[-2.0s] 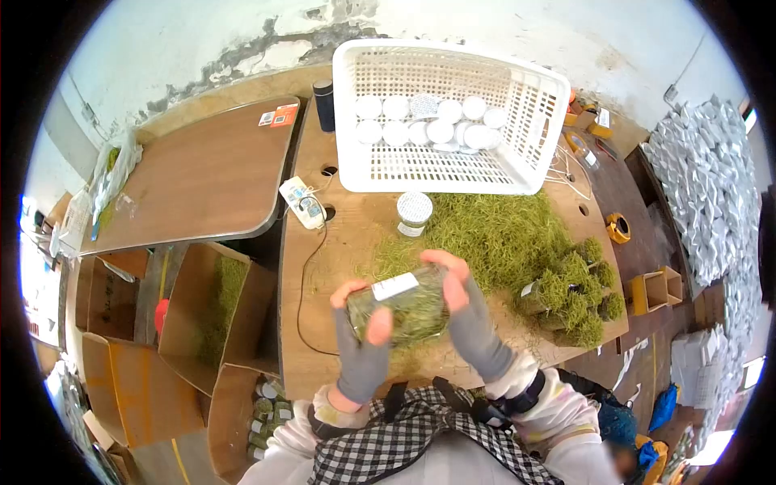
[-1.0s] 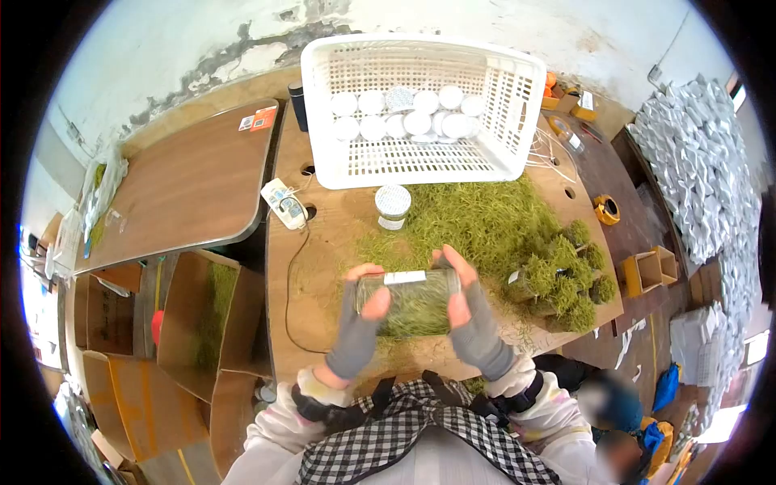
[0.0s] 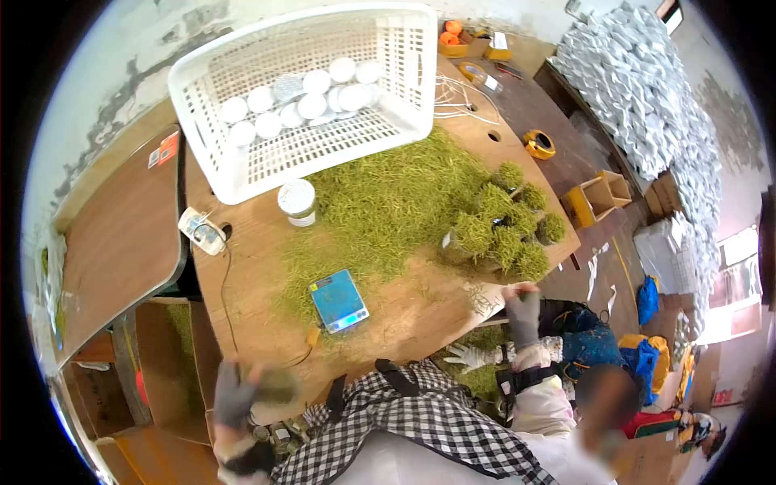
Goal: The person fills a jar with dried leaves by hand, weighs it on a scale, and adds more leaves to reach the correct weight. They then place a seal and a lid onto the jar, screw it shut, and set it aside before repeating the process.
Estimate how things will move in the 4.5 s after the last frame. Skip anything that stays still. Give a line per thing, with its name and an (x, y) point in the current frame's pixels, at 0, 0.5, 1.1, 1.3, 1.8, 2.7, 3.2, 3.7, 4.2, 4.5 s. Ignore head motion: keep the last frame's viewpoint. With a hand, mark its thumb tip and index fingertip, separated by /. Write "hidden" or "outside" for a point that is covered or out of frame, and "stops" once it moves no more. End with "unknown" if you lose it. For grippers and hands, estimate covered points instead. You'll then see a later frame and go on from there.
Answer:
clear labelled jar of dried leaves: (526, 264) (523, 265) (343, 297) (325, 292) (336, 291) (336, 287) (337, 286) (335, 288) (328, 295) (330, 289)
left hand: (259, 368)/(247, 355) (287, 407)/(267, 395) (289, 373)/(267, 359) (288, 381)/(267, 368) (291, 369)/(268, 355) (323, 303)/(314, 284) (324, 295)/(316, 291) (323, 295)/(315, 289) (323, 301)/(298, 281) (282, 266)/(259, 244)
right hand: (502, 289)/(517, 281) (516, 273)/(551, 250) (339, 311)/(358, 249) (323, 311)/(338, 245) (401, 322)/(400, 291) (335, 291)/(332, 273) (364, 253)/(365, 231) (355, 238)/(359, 231) (329, 290)/(331, 275) (338, 282)/(335, 257)

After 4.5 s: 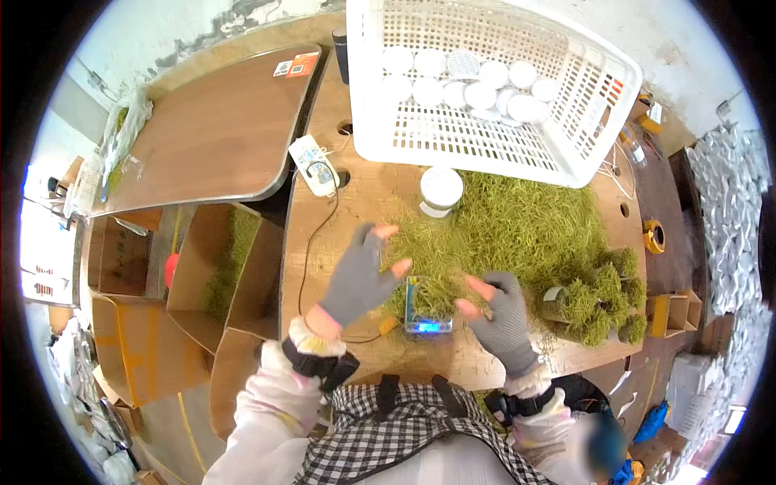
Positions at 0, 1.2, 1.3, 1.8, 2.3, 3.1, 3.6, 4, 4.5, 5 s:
bunch of clear lids with white seals: (473, 96) (493, 101) (492, 103) (481, 91) (373, 206) (367, 240) stops
clear lid with white seal: hidden hidden hidden hidden hidden (465, 282) (407, 337) (364, 348) (346, 333) (364, 241)
left hand: (411, 263)/(394, 227) (480, 106)/(476, 76) (477, 102)/(475, 78) (463, 93)/(458, 67) (367, 208)/(350, 194) (406, 283)/(405, 271) (394, 328)/(401, 329) (347, 341)/(351, 342) (332, 328)/(339, 326) (378, 261)/(378, 259)
right hand: (461, 306)/(469, 280) (507, 84)/(509, 88) (506, 85)/(505, 89) (496, 73)/(489, 78) (381, 188)/(382, 176) (479, 260)/(474, 246) (451, 365)/(454, 329) (459, 350)/(451, 326) (491, 331)/(496, 318) (483, 343)/(486, 336)

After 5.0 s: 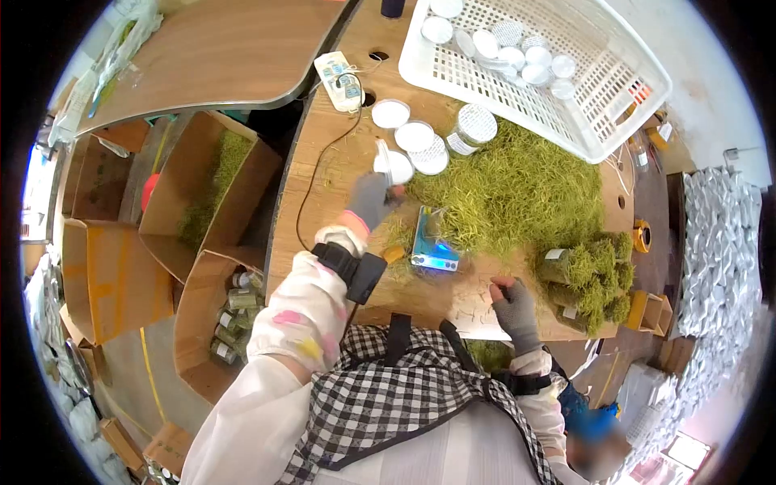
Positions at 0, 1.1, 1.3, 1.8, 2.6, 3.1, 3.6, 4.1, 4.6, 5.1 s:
clear labelled jar of dried leaves: (449, 228) (449, 228) (449, 228) (449, 228) (446, 230) (445, 231) (439, 230) stops
clear lid with white seal: (384, 161) (357, 262) (369, 261) (371, 264) (511, 216) (472, 197) (463, 225) (456, 228) (450, 233) (488, 229)
left hand: (396, 184)/(396, 182) (336, 259)/(333, 255) (351, 257)/(347, 258) (351, 259)/(348, 258) (485, 224)/(482, 220) (462, 256)/(437, 211) (441, 238)/(440, 219) (440, 235)/(438, 232) (388, 189)/(397, 185) (403, 206)/(419, 199)
right hand: (491, 286)/(494, 281) (516, 268)/(520, 263) (493, 250)/(507, 232) (481, 226)/(491, 217) (485, 241)/(528, 162) (465, 202)/(468, 181) (449, 235)/(462, 192) (446, 241)/(455, 194) (439, 246)/(445, 200) (460, 235)/(482, 187)

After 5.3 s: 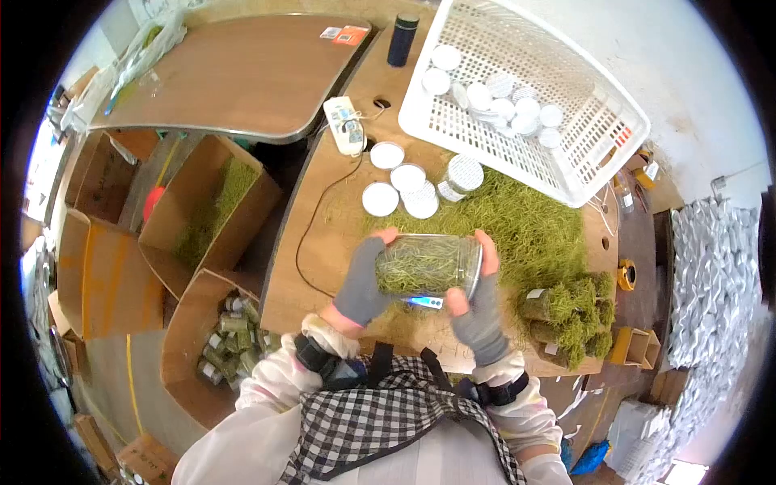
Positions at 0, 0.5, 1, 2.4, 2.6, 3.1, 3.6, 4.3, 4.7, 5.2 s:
clear labelled jar of dried leaves: (426, 266) (455, 270) (482, 293) (481, 279) (460, 269) (428, 258) (452, 287) (451, 278) (461, 292) (427, 296)
clear lid with white seal: (473, 268) (496, 264) (528, 285) (521, 278) (506, 263) (473, 253) (500, 274) (501, 279) (498, 288) (467, 292)
left hand: (407, 261)/(402, 235) (428, 259)/(424, 238) (461, 318)/(439, 250) (469, 306)/(452, 233) (448, 291)/(426, 226) (400, 239)/(413, 232) (442, 307)/(414, 239) (436, 255)/(431, 232) (455, 314)/(439, 252) (427, 305)/(428, 278)
right hand: (449, 283)/(479, 231) (516, 241)/(485, 220) (562, 239)/(502, 215) (534, 255)/(513, 221) (515, 279)/(527, 233) (500, 285)/(517, 242) (522, 237)/(472, 224) (524, 250)/(492, 230) (499, 263)/(473, 244) (474, 279)/(463, 247)

